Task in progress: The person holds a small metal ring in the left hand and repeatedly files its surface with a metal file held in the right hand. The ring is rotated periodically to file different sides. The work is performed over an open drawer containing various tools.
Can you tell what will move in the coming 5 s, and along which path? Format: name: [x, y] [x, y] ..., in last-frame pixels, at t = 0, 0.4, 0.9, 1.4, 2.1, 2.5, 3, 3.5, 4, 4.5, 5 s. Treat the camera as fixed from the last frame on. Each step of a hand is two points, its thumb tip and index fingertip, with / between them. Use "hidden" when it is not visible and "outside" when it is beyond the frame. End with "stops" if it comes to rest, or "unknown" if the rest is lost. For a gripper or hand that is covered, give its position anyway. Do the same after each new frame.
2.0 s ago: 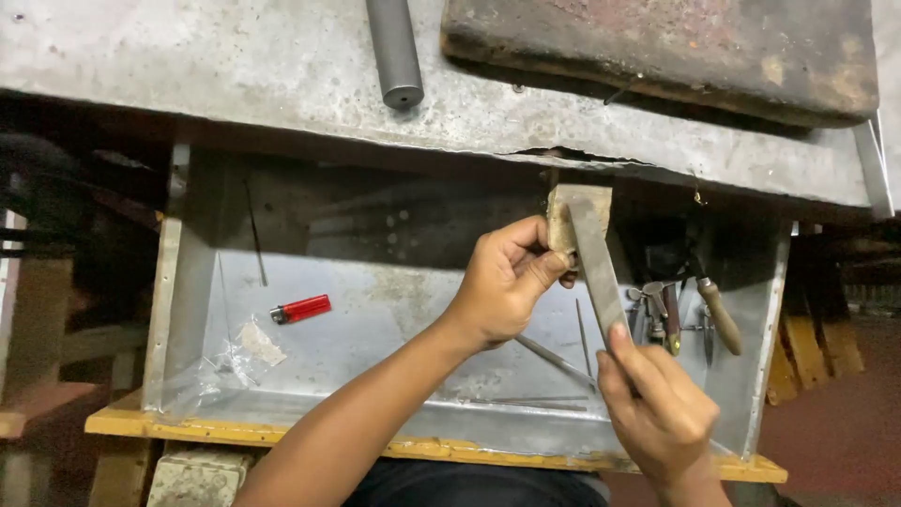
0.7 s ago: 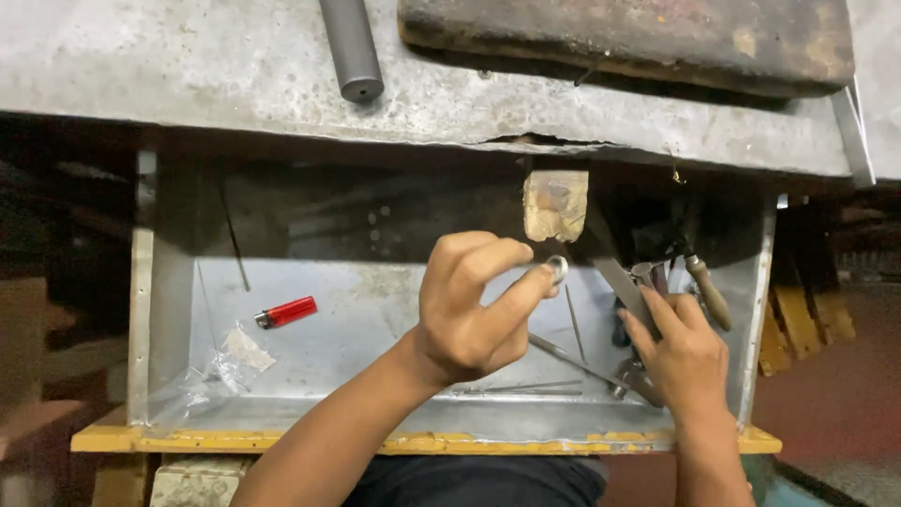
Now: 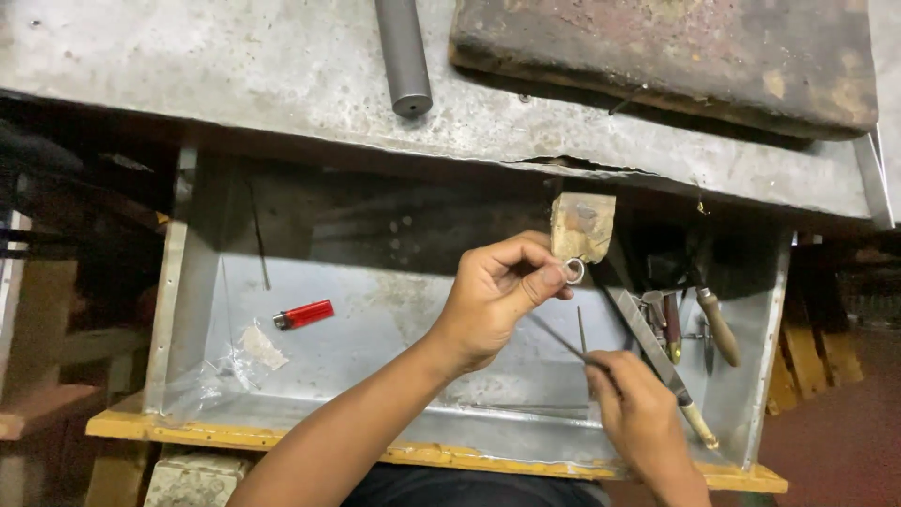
slim tapered metal file: [580, 353] [620, 352] [598, 345] [608, 294] [648, 248] [687, 234] [703, 252] [710, 270] [698, 286] [705, 313] [687, 317]
left hand: [562, 273]/[565, 278] [566, 268]/[562, 278] [565, 275]/[565, 273] [568, 269]/[550, 270] [568, 266]/[544, 266] [568, 266]/[543, 269] [567, 267]/[547, 267] stops
right hand: [591, 373]/[589, 361] [597, 370]/[612, 347] [596, 365]/[605, 340] [599, 353]/[603, 328] [600, 340]/[603, 311] [585, 326]/[585, 291] [598, 331]/[602, 300] [618, 351]/[626, 319] [617, 359]/[625, 329] [621, 366]/[628, 336] [620, 367]/[628, 338]

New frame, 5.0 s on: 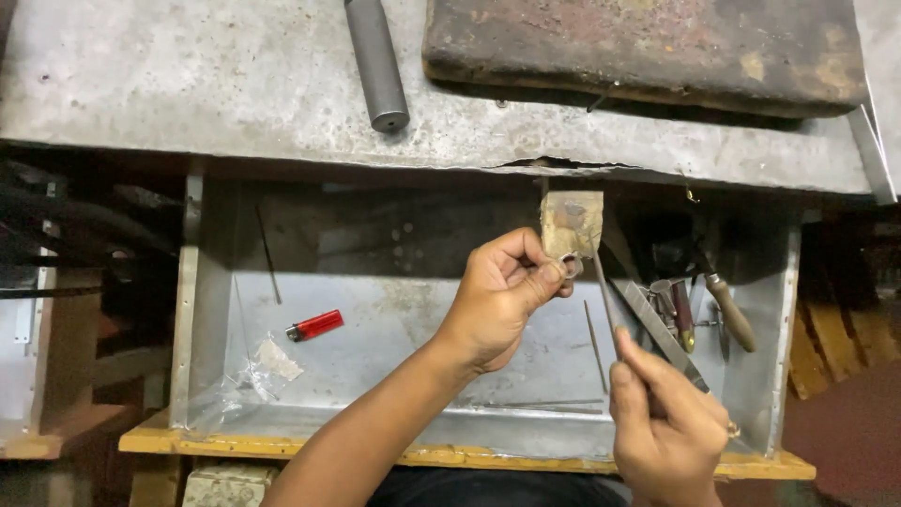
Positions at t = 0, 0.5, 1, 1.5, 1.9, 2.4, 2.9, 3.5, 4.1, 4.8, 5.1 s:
small silver ring: [570, 266] [572, 266] [573, 265] [573, 264] [569, 267] [570, 267] [572, 270] [574, 268] [570, 268] [569, 289] [580, 313]
slim tapered metal file: [615, 335] [606, 332] [607, 335] [602, 335] [593, 326] [597, 336] [599, 348] [597, 320] [589, 294] [600, 343] [592, 363]
left hand: [564, 269]/[547, 275] [566, 266]/[549, 275] [565, 268]/[545, 272] [566, 266]/[548, 270] [565, 266]/[546, 273] [564, 268]/[547, 274] [567, 269]/[547, 277] [571, 266]/[553, 273] [567, 266]/[549, 277] [546, 281]/[565, 289] [547, 296]/[572, 307]
right hand: [624, 365]/[631, 334] [615, 366]/[620, 339] [612, 364]/[624, 339] [604, 361]/[619, 339] [591, 351]/[605, 327] [596, 362]/[614, 340] [601, 370]/[611, 353] [600, 351]/[606, 320] [597, 328]/[598, 294] [605, 356]/[600, 349] [612, 369]/[618, 349]

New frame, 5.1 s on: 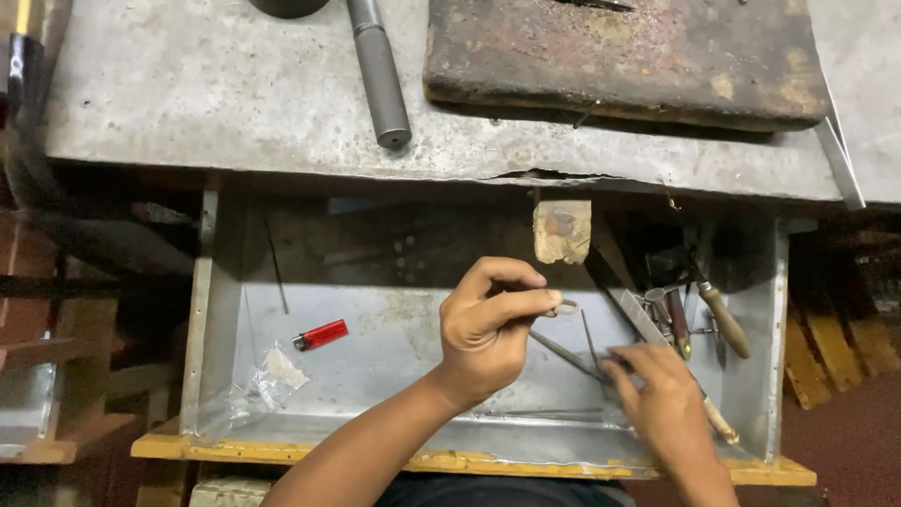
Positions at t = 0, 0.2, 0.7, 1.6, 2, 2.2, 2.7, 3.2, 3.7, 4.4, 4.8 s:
small silver ring: [565, 307] [564, 308] [586, 271] [577, 268] [574, 269] [575, 270] [583, 273] [587, 269] [580, 266] [577, 268] [580, 259]
large flat file with pale handle: [659, 344] [658, 342] [663, 351] [614, 351] [615, 353] [610, 323] [630, 305] [633, 328] [609, 306] [610, 320] [635, 299]
left hand: [535, 293]/[557, 301] [532, 294]/[554, 304] [574, 284]/[581, 274] [574, 279]/[571, 273] [571, 279]/[568, 273] [573, 277]/[569, 275] [577, 275]/[570, 274] [582, 272]/[574, 278] [578, 271]/[570, 272] [579, 270]/[573, 266] [575, 263]/[578, 255]
right hand: [606, 371]/[611, 352] [641, 359]/[657, 328] [649, 363]/[674, 341] [612, 383]/[624, 356] [616, 383]/[624, 354] [610, 350]/[619, 327] [617, 311]/[632, 293] [620, 335]/[635, 313] [601, 329]/[614, 310] [609, 345]/[619, 327] [633, 329]/[641, 314]

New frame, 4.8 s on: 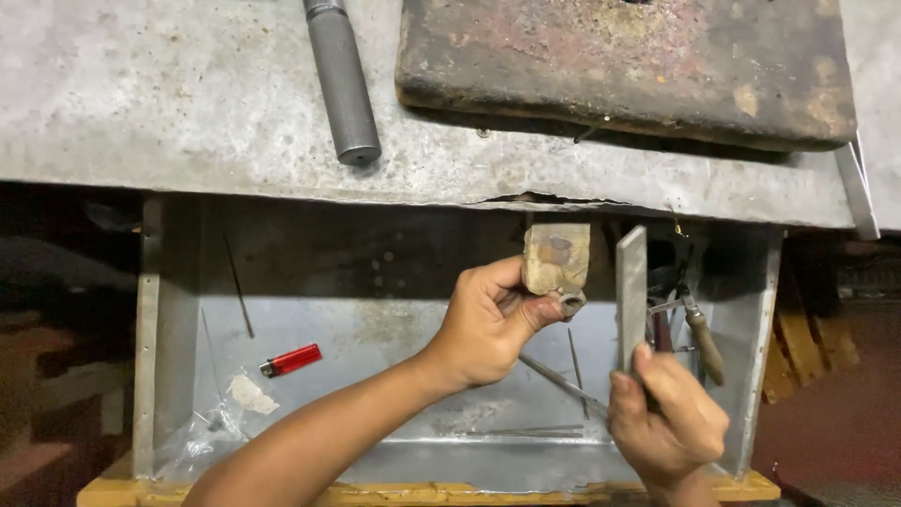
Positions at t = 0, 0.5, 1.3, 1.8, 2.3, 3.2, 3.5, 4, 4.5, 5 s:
large flat file with pale handle: [633, 355] [627, 334] [624, 396] [639, 382] [650, 356] [611, 363] [640, 364] [606, 384] [603, 387] [606, 399]
left hand: [566, 304]/[569, 292] [572, 305]/[571, 295] [573, 306]/[569, 301] [574, 304]/[572, 296] [571, 304]/[574, 296] [572, 302]/[569, 303] [563, 301]/[574, 297] [552, 316]/[556, 307] [551, 323]/[559, 301] [556, 315]/[561, 292]
right hand: [625, 374]/[634, 356] [616, 352]/[630, 332] [616, 408]/[629, 388] [630, 396]/[642, 377] [644, 377]/[654, 358] [606, 382]/[614, 361] [627, 393]/[637, 368] [597, 408]/[612, 380] [593, 404]/[609, 382] [595, 412]/[612, 392]

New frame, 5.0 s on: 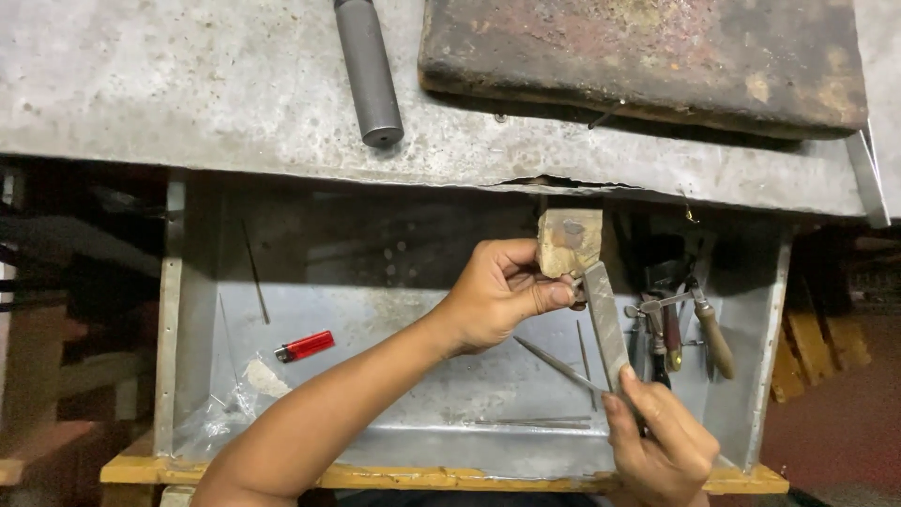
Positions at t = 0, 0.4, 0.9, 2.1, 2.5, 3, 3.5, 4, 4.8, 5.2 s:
large flat file with pale handle: [619, 380] [616, 322] [614, 324] [626, 318] [614, 356] [620, 368] [626, 385] [624, 363] [622, 352] [630, 385]
left hand: [572, 296]/[576, 274] [581, 293]/[575, 285] [582, 293]/[574, 288] [582, 292]/[576, 286] [579, 293]/[576, 292] [581, 292]/[582, 287] [582, 292]/[583, 289] [581, 295]/[578, 287] [586, 291]/[583, 285] [585, 290]/[588, 276]
right hand: [608, 394]/[625, 373] [603, 342]/[620, 320] [606, 339]/[618, 320] [613, 334]/[629, 315] [605, 372]/[618, 353] [609, 382]/[624, 361] [618, 396]/[629, 381] [615, 380]/[632, 358] [615, 363]/[625, 345] [621, 393]/[632, 376]

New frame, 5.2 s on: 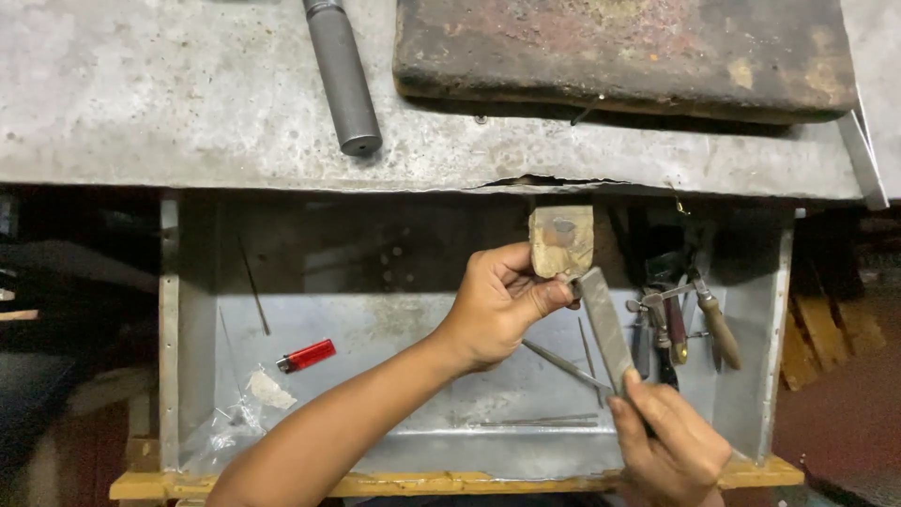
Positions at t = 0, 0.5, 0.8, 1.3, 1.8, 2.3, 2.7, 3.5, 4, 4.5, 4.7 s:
large flat file with pale handle: [625, 384] [632, 381] [614, 367] [620, 379] [623, 384] [623, 383] [642, 349] [612, 352] [614, 363] [616, 367] [628, 334]
right hand: [617, 393]/[627, 375] [620, 397]/[636, 378] [605, 380]/[619, 359] [608, 391]/[621, 374] [616, 394]/[628, 376] [615, 393]/[628, 376] [628, 369]/[641, 347] [603, 366]/[616, 348] [604, 375]/[617, 356] [606, 379]/[617, 361] [615, 350]/[631, 329]

